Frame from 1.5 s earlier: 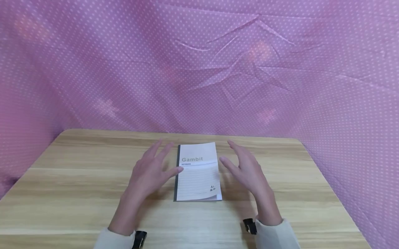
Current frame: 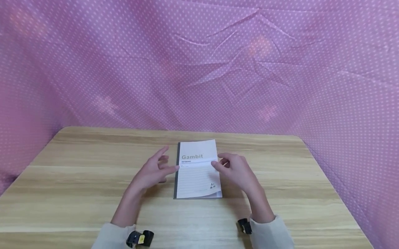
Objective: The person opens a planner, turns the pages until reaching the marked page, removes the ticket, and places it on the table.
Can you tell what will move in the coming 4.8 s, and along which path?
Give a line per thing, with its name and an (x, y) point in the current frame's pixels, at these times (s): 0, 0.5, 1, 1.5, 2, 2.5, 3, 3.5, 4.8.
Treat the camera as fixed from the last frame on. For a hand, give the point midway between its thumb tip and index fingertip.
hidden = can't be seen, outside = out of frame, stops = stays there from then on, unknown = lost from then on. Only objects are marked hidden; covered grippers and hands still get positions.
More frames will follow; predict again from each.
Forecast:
left hand: (170, 156) (172, 164) (175, 170) (176, 170) (177, 170) (176, 167) (181, 160) (186, 159) (190, 165)
right hand: (212, 160) (208, 165) (208, 167) (212, 165) (211, 164) (206, 163) (199, 163) (191, 165) (187, 169)

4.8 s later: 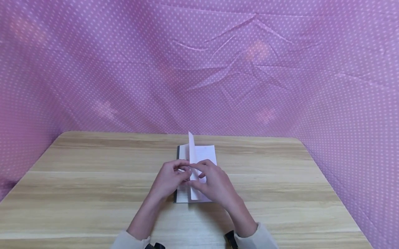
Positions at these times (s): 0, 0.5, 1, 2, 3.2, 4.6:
white Gambit notebook: (195, 173) (194, 173) (193, 171) (184, 170) (179, 170) (177, 170)
left hand: (189, 168) (185, 166) (175, 163) (153, 157) (142, 158) (136, 163)
right hand: (186, 173) (189, 173) (197, 169) (210, 162) (209, 146) (206, 147)

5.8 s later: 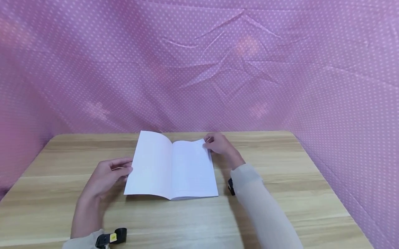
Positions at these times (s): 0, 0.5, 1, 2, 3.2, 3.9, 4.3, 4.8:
right hand: (201, 144) (199, 147) (197, 142) (187, 139) (163, 146) (149, 143) (142, 142) (138, 142)

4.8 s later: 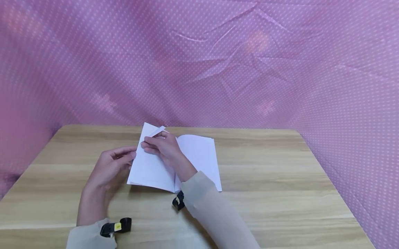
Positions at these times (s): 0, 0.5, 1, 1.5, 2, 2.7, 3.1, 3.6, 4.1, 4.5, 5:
right hand: (144, 137) (144, 137) (151, 137) (176, 133) (190, 131) (201, 135) (203, 139) (202, 141) (203, 141) (202, 141) (202, 137)

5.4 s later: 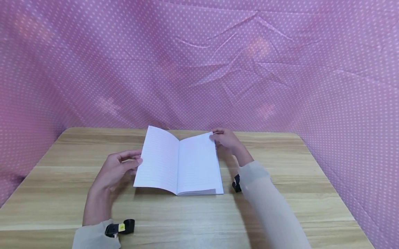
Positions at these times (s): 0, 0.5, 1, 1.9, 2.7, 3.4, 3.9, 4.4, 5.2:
right hand: (207, 136) (205, 133) (200, 131) (188, 133) (177, 137) (168, 131) (163, 130) (160, 130) (155, 132)

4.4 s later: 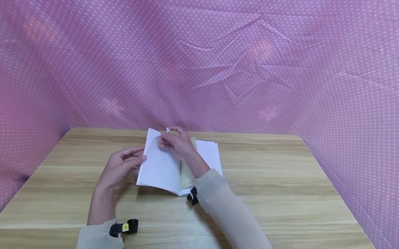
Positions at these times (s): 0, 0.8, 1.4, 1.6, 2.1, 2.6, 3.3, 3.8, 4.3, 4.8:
right hand: (163, 130) (158, 133) (157, 134) (158, 133) (166, 132) (175, 133) (191, 135) (198, 136) (200, 139) (199, 141)

